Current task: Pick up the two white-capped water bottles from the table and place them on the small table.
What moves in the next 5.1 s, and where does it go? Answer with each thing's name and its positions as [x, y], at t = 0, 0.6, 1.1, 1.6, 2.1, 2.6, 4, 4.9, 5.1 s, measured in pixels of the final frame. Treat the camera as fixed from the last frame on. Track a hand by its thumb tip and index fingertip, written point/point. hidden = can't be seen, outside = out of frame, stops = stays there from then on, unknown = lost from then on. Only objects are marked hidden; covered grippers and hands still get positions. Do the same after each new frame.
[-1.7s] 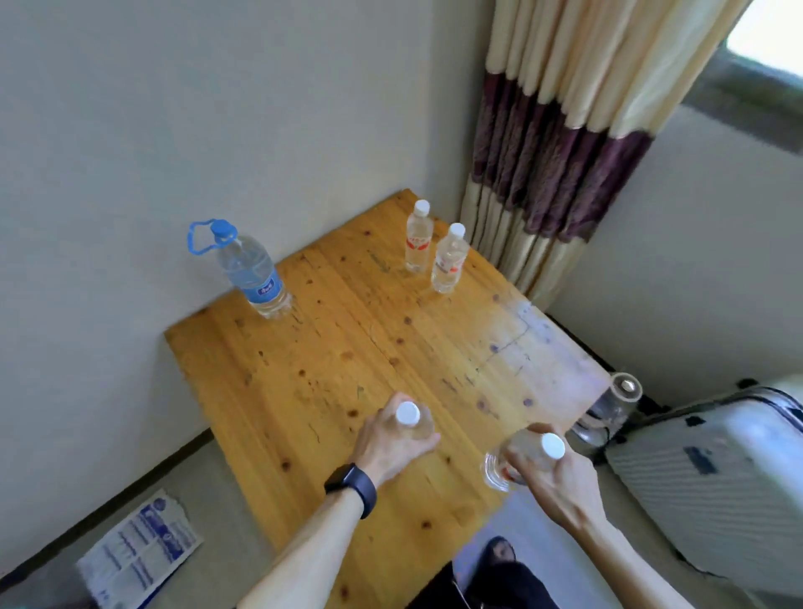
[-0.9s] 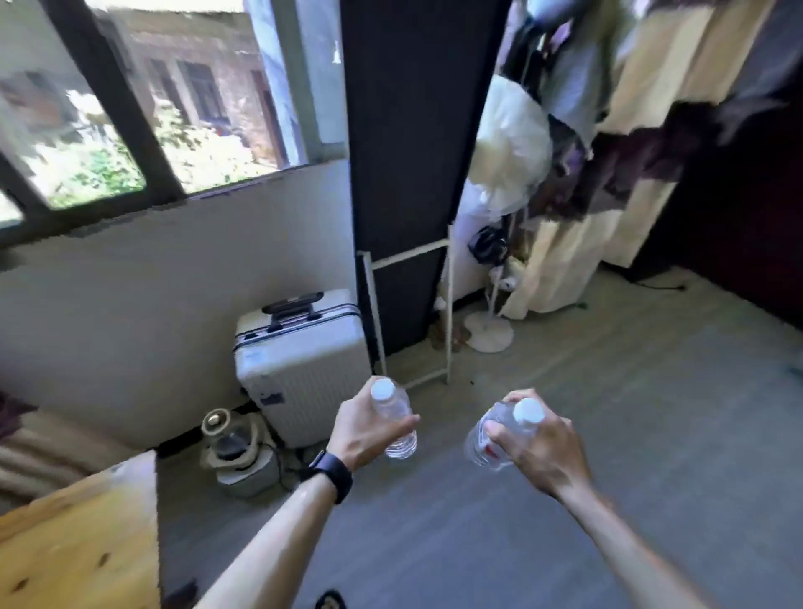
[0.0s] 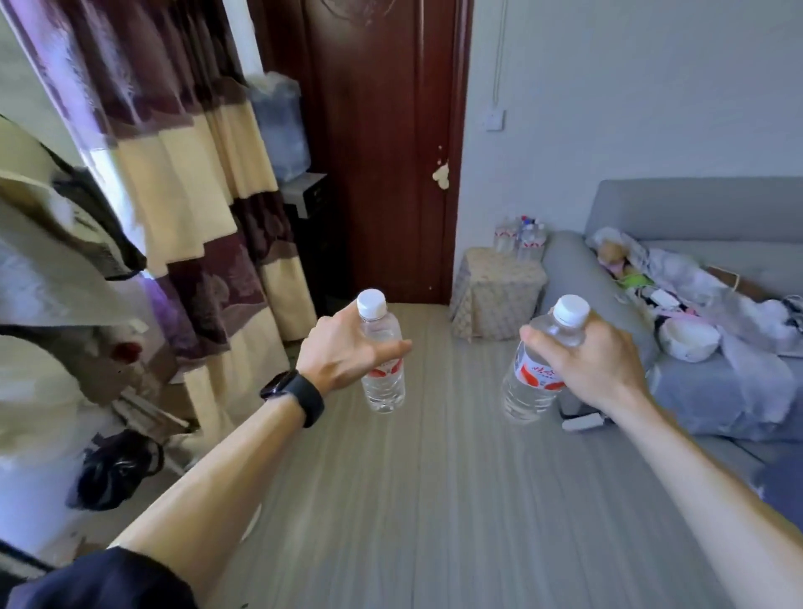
small white-capped water bottle: [380, 355] [497, 202] [497, 164] [527, 157] [512, 173] [502, 208] [506, 215] stops
small white-capped water bottle: [542, 363] [602, 214] [572, 170] [581, 164] [550, 186] [525, 225] [519, 229] [512, 223] [512, 224]
left hand: [411, 338]/[384, 332] [506, 200]/[484, 199] [509, 166]/[492, 164] [534, 164]/[517, 166] [516, 187]/[506, 187] [504, 224]/[494, 225] [506, 231]/[501, 230] stops
right hand: [526, 325]/[555, 342] [597, 185]/[611, 195] [572, 144]/[578, 162] [582, 141]/[589, 160] [544, 175]/[550, 188] [520, 222]/[523, 226] [520, 227]/[523, 229] [512, 223]/[515, 222] [513, 223]/[516, 223]

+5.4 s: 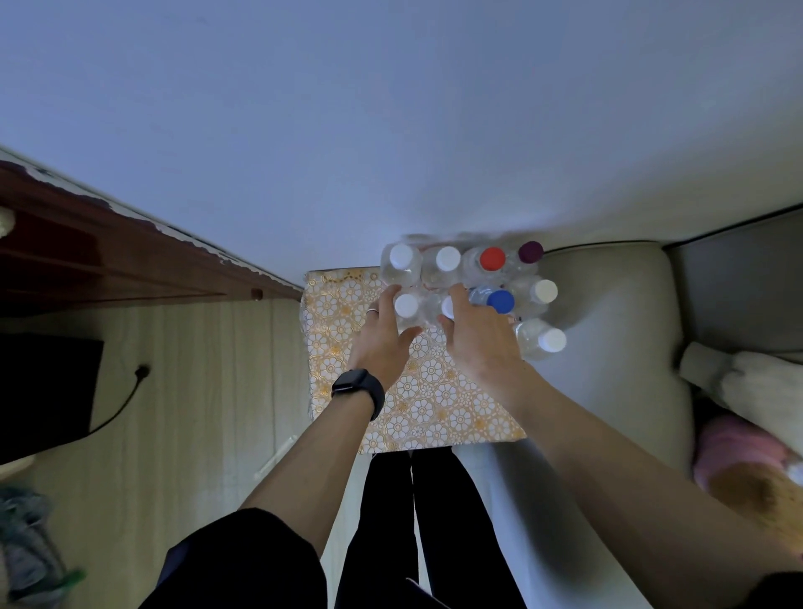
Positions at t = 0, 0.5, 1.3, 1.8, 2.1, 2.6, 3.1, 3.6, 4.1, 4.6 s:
small white-capped water bottle: [408, 309] [406, 308] [395, 454] hidden hidden hidden hidden hidden hidden hidden
left hand: [418, 326]/[395, 286] [418, 318]/[390, 285] [141, 542]/[131, 461] outside unknown
right hand: [446, 313]/[455, 292] [448, 330]/[465, 276] [407, 470]/[386, 411] unknown

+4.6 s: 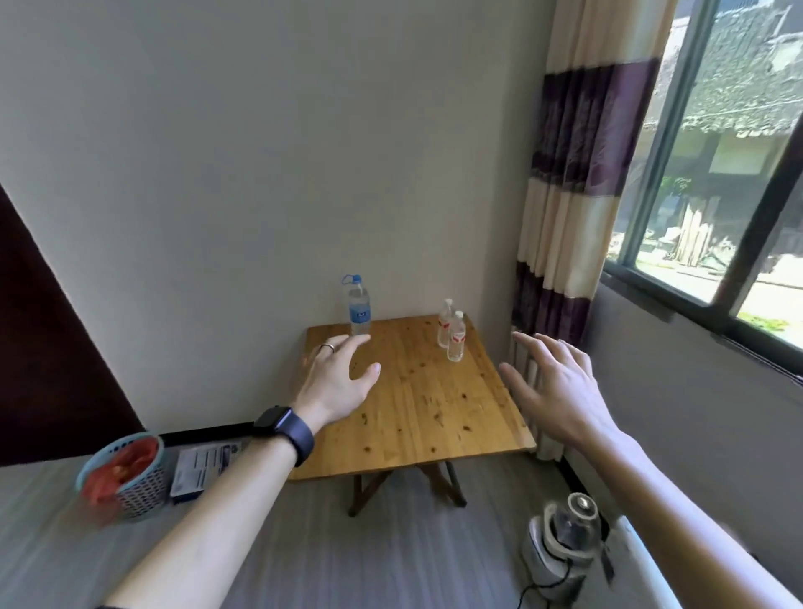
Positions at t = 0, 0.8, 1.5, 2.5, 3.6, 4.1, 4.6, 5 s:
small white-capped water bottle: [445, 324] [445, 324] [445, 324] [428, 355] [435, 377] [430, 366] [516, 385] outside
small white-capped water bottle: [455, 338] [455, 338] [455, 338] [462, 359] [459, 374] [476, 363] [564, 406] outside
left hand: [375, 363]/[367, 335] [419, 346]/[414, 339] [443, 308]/[433, 302] [432, 332]/[427, 334] [442, 360]/[437, 352] [440, 340]/[429, 349] [525, 366]/[517, 363] [753, 597]/[759, 585]
right hand: [505, 364]/[517, 330] [477, 342]/[486, 337] [452, 314]/[468, 310] [456, 342]/[469, 343] [449, 363]/[456, 355] [466, 342]/[479, 344] [547, 378]/[569, 383] outside

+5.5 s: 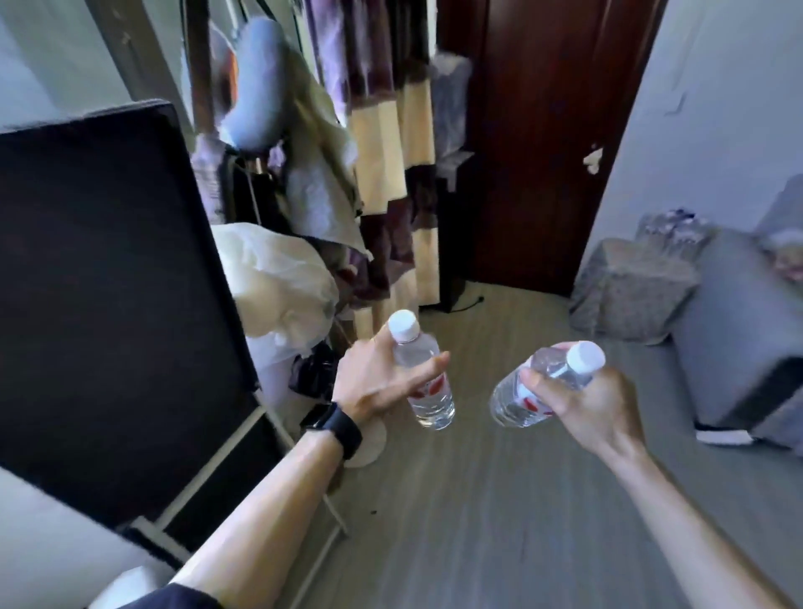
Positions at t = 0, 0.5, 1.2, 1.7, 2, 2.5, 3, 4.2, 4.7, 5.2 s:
small white-capped water bottle: [422, 373] [562, 249] [660, 188] [675, 174] [669, 186] [650, 191] [647, 216] [657, 221] stops
small white-capped water bottle: [542, 385] [680, 260] [770, 186] [757, 175] [744, 183] [707, 193] [679, 216] [668, 226] stops
left hand: [449, 349]/[419, 339] [590, 239]/[563, 235] [686, 173]/[659, 181] [696, 160]/[672, 172] [686, 175]/[666, 185] [663, 183]/[644, 195] [658, 215]/[645, 218] [659, 222]/[656, 220] [664, 223]/[661, 221] [665, 210]/[658, 209]
right hand: [530, 375]/[542, 363] [666, 239]/[679, 252] [765, 171]/[770, 182] [748, 164]/[759, 171] [736, 173]/[744, 181] [699, 188]/[708, 190] [671, 210]/[676, 215] [668, 223]/[674, 224] [671, 222]/[675, 222] [681, 207]/[684, 207]

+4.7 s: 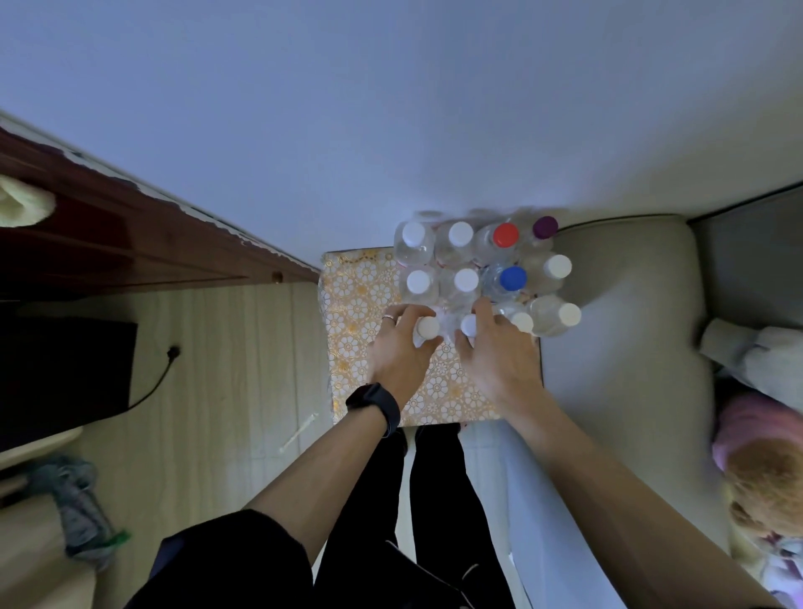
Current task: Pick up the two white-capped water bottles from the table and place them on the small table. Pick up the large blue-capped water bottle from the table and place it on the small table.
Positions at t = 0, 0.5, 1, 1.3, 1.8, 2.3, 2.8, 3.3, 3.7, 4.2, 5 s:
left hand: [439, 337]/[432, 318] [422, 360]/[410, 314] [297, 301]/[274, 225] unknown
right hand: [461, 329]/[478, 305] [476, 369]/[495, 331] [501, 332]/[483, 265] unknown

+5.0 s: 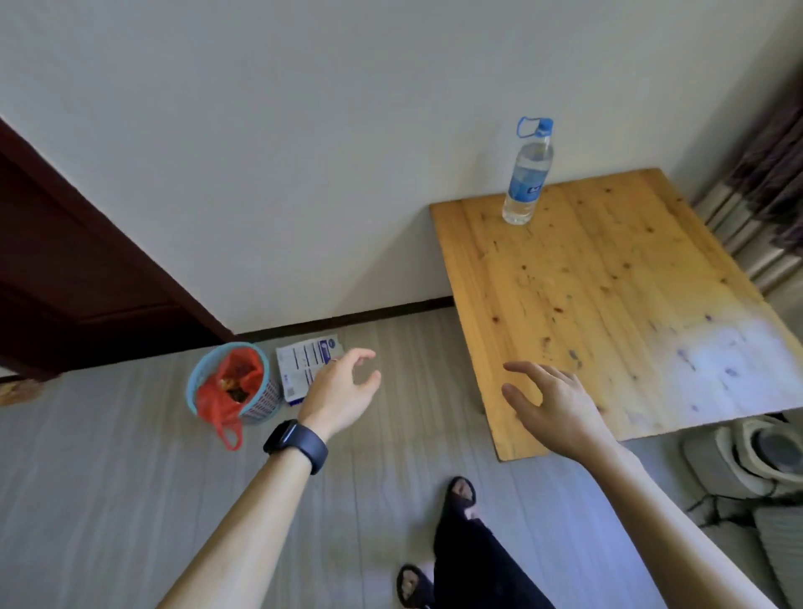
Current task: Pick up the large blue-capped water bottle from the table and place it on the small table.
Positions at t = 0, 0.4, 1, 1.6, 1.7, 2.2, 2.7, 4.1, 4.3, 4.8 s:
large blue-capped water bottle: [528, 176] [528, 176] [528, 176] [532, 173] [533, 174] [562, 178] [622, 330] hidden hidden hidden
left hand: [378, 371]/[376, 355] [424, 250]/[426, 243] [535, 119]/[528, 103] [553, 132]/[556, 131] [552, 136]/[555, 135] [591, 104]/[588, 116] [683, 264]/[682, 278] unknown
right hand: [507, 383]/[506, 363] [506, 264]/[511, 260] [545, 172]/[562, 176] [513, 160]/[546, 164] [517, 160]/[546, 165] [534, 171]/[579, 177] [580, 297]/[656, 323] unknown

